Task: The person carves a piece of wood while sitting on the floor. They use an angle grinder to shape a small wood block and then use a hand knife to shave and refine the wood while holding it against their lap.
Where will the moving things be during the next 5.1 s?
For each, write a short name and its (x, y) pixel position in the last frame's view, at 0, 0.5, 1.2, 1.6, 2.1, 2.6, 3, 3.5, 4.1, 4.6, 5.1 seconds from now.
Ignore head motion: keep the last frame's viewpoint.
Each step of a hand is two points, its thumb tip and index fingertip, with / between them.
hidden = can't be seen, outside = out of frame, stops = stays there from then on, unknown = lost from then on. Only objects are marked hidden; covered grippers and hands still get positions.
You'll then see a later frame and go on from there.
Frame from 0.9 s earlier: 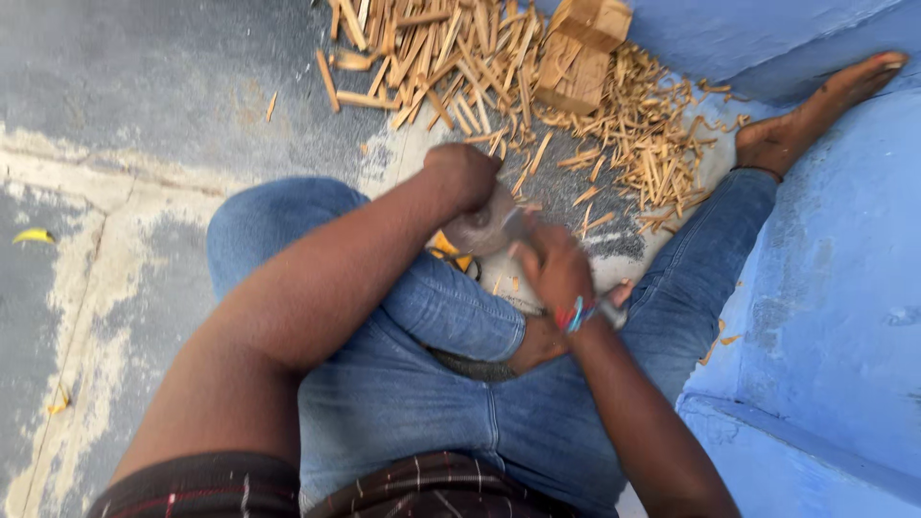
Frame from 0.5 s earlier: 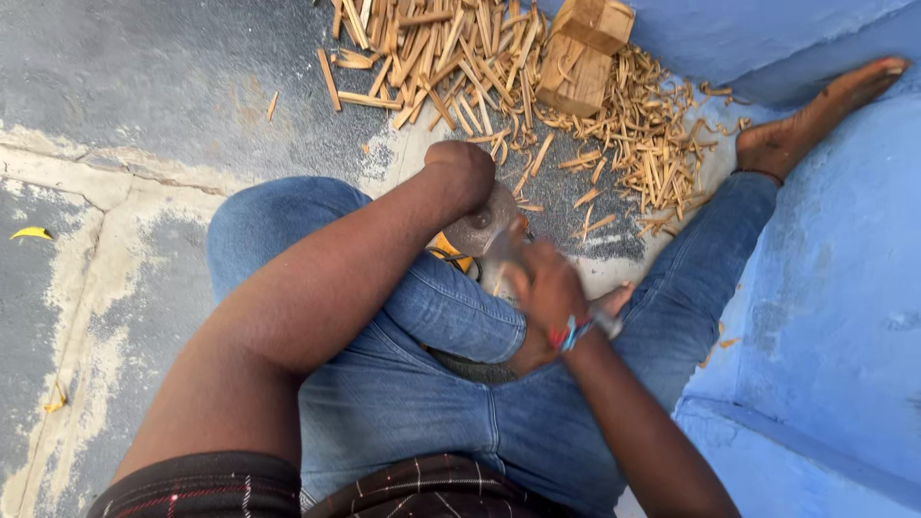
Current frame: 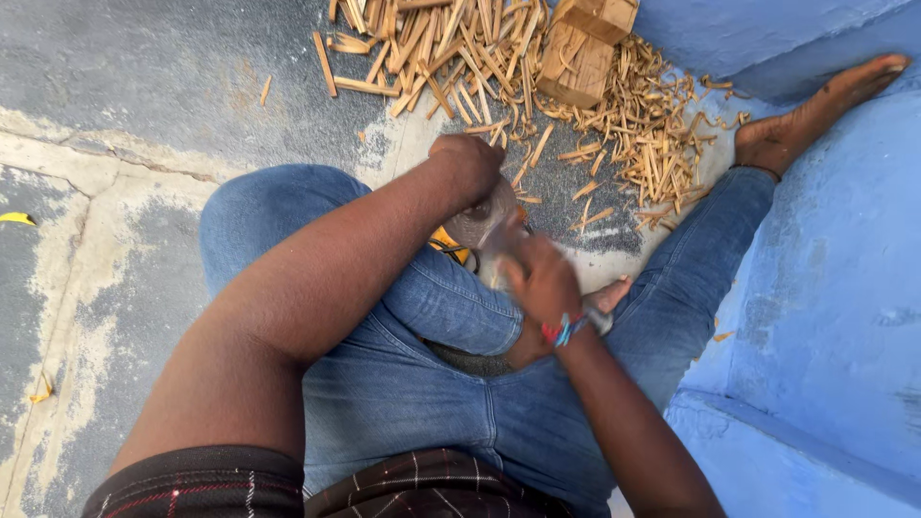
yellow angle grinder with brown disc: (472, 224) (469, 212) (432, 168) (449, 194) (436, 200) (456, 235) (457, 217) (359, 188) (111, 281) (129, 366) (86, 395)
wide metal chisel with gray handle: (518, 256) (537, 223) (623, 239) (647, 266) (654, 302) (674, 315) (668, 318) (677, 329) (664, 323) (688, 379) outside
left hand: (468, 208)/(486, 161) (464, 203)/(476, 160) (504, 209)/(513, 197) (516, 243)/(511, 241) (509, 239)/(501, 232) (484, 216)/(480, 172) (453, 210)/(422, 201) (336, 152)/(320, 154) (111, 294)/(102, 279) (67, 398)/(64, 388) outside
right hand: (504, 253)/(521, 214) (506, 242)/(525, 220) (682, 220)/(651, 190) (711, 243)/(661, 197) (728, 276)/(670, 226) (754, 293)/(700, 245) (753, 291)/(704, 246) (754, 299)/(712, 262) (739, 292)/(708, 262) (791, 371)/(757, 330) outside

